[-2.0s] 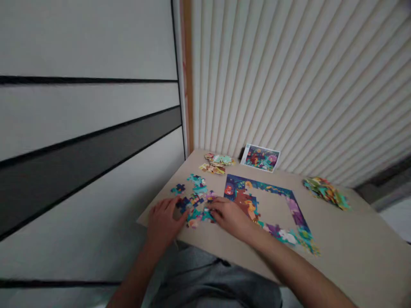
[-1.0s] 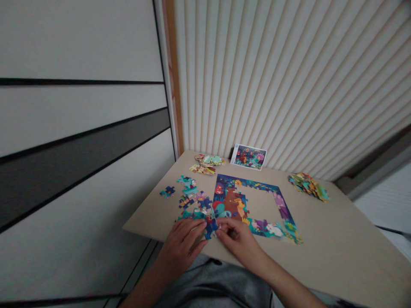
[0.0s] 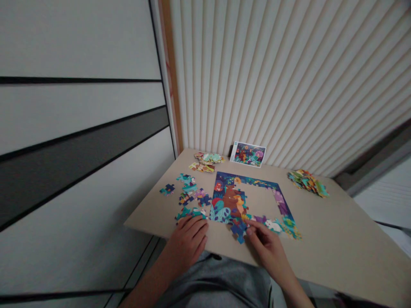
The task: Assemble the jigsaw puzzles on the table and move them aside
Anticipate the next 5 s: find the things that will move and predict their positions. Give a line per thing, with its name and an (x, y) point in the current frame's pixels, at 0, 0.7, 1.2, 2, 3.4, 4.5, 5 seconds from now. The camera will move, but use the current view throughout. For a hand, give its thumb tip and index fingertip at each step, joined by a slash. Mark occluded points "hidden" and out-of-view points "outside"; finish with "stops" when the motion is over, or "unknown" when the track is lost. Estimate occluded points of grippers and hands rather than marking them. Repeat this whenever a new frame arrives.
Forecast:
navy blue puzzle piece: (204, 199) (204, 199) (204, 199) (208, 199) (242, 183) (238, 186) (238, 186)
teal puzzle piece with white and red marks: (200, 214) (200, 214) (198, 221) (203, 223) stops
left hand: (206, 237)/(213, 228) (200, 250)/(209, 243) (199, 246)/(207, 241) (205, 203)/(208, 191) (209, 208)/(216, 204) stops
right hand: (249, 230)/(244, 223) (248, 232)/(244, 224) (247, 233)/(242, 224) (241, 220)/(236, 214) (246, 181)/(243, 185) (238, 187)/(236, 185) (239, 190)/(235, 187)

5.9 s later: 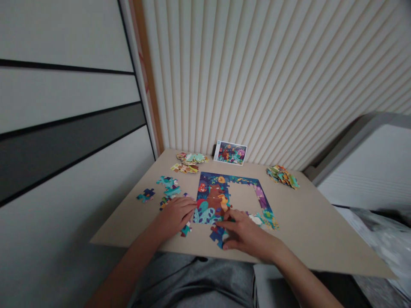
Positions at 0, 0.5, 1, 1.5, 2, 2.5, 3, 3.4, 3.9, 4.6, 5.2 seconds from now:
dark blue puzzle piece with red and teal patches: (219, 235) (238, 210) (244, 207) (242, 206) (242, 207) (242, 207) (242, 207) (242, 207) (242, 207) (241, 209) (205, 231)
teal puzzle piece with white and red marks: (186, 229) (186, 229) (186, 229) (186, 229) (186, 229) (186, 229) (186, 229) (186, 229) (181, 225) (163, 211) (174, 212)
left hand: (194, 212)/(200, 208) (193, 212)/(200, 207) (193, 212)/(200, 207) (192, 212)/(199, 207) (192, 212)/(200, 207) (192, 212)/(200, 207) (156, 200)/(160, 195) (168, 232)/(172, 218) (177, 230)/(180, 216) (164, 219)/(160, 204) (172, 219)/(171, 205)
right hand: (224, 251)/(216, 227) (243, 209)/(243, 206) (247, 205)/(249, 203) (248, 205)/(248, 204) (248, 206)/(248, 204) (248, 205)/(247, 204) (248, 207)/(248, 204) (248, 207)/(247, 204) (248, 208)/(248, 204) (245, 209)/(245, 206) (211, 229)/(212, 226)

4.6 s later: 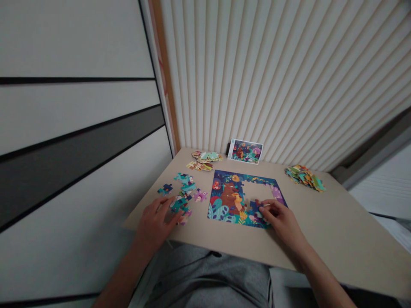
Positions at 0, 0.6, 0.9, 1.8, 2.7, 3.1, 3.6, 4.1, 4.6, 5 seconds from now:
dark blue puzzle piece with red and teal patches: (255, 208) (219, 227) (208, 223) (199, 215) (199, 215) (199, 215) (199, 215) (199, 215) (198, 217) (199, 223)
pink and purple flower puzzle piece: (201, 196) (201, 196) (201, 196) (200, 195) (272, 188) (266, 189) stops
teal puzzle piece with white and red marks: (180, 204) (189, 206) (161, 197) (166, 201) stops
left hand: (181, 212)/(177, 198) (187, 213)/(187, 200) (165, 203)/(159, 195) (174, 211)/(174, 203) (197, 220)/(202, 211) (197, 220)/(202, 211) (197, 220)/(202, 211) (197, 220)/(202, 211) (197, 227)/(200, 210) (198, 232)/(202, 215)
right hand: (260, 208)/(260, 205) (225, 225)/(225, 223) (214, 222)/(213, 218) (202, 201)/(205, 191) (277, 188)/(273, 185) (271, 189)/(268, 185) (267, 190)/(267, 185) (267, 189)/(265, 186) (289, 191)/(284, 189) (284, 191)/(281, 190)

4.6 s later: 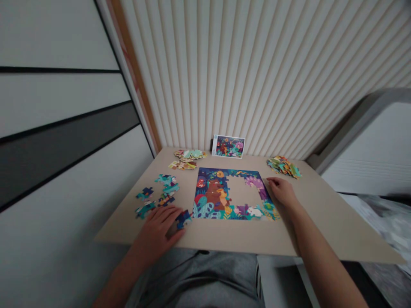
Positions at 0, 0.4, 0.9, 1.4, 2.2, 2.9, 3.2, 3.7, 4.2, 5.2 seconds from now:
dark blue puzzle piece with red and teal patches: (183, 219) (184, 225) (175, 217) (164, 214) (182, 209) stops
pink and teal puzzle piece: (162, 218) (162, 218) (162, 218) (162, 218) (162, 218) (162, 218) (162, 218) (162, 218) (162, 218) (169, 209)
turquoise patterned puzzle piece: (171, 188) (171, 188) (171, 188) (171, 188) (171, 188) (171, 188) (171, 188) (172, 188) (179, 189) (179, 188)
left hand: (182, 229)/(184, 211) (182, 234)/(186, 217) (169, 224)/(172, 209) (159, 221)/(157, 208) (150, 213)/(142, 205) (146, 220)/(142, 209) (146, 211)/(144, 201) (174, 195)/(169, 190) (177, 192)/(183, 187) (168, 212)/(173, 212)

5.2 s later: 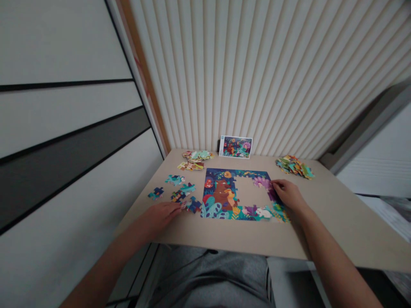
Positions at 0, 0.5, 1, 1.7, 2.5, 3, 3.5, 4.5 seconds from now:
pink and teal puzzle piece: (179, 208) (207, 211) (229, 215) (231, 210) (274, 185) (269, 185) (262, 188) (265, 191)
left hand: (178, 210)/(183, 211) (195, 208)/(202, 207) (215, 210)/(223, 204) (220, 217)/(224, 208) (221, 222)/(225, 218) stops
right hand: (274, 184)/(270, 183) (254, 186)/(249, 185) (234, 214)/(228, 203) (241, 208)/(238, 202) (278, 183)/(275, 181) (275, 180)/(268, 178) (269, 188)/(266, 185) (270, 191)/(263, 184)

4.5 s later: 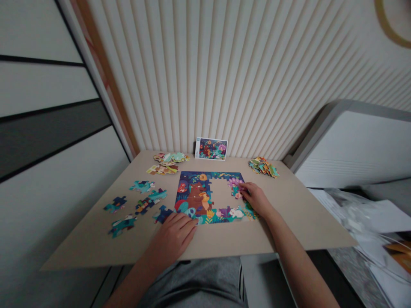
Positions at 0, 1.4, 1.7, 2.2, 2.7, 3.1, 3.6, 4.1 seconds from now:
pink and teal puzzle piece: (238, 192) (242, 189) (246, 186) (244, 188) (241, 189) (242, 192) (236, 194) (236, 194)
right hand: (242, 191)/(237, 185) (245, 189)/(243, 186) (246, 188)/(249, 180) (245, 188)/(249, 193) (243, 190)/(244, 185) (245, 188)/(244, 184) (236, 194)/(237, 193) (235, 198)/(234, 192)

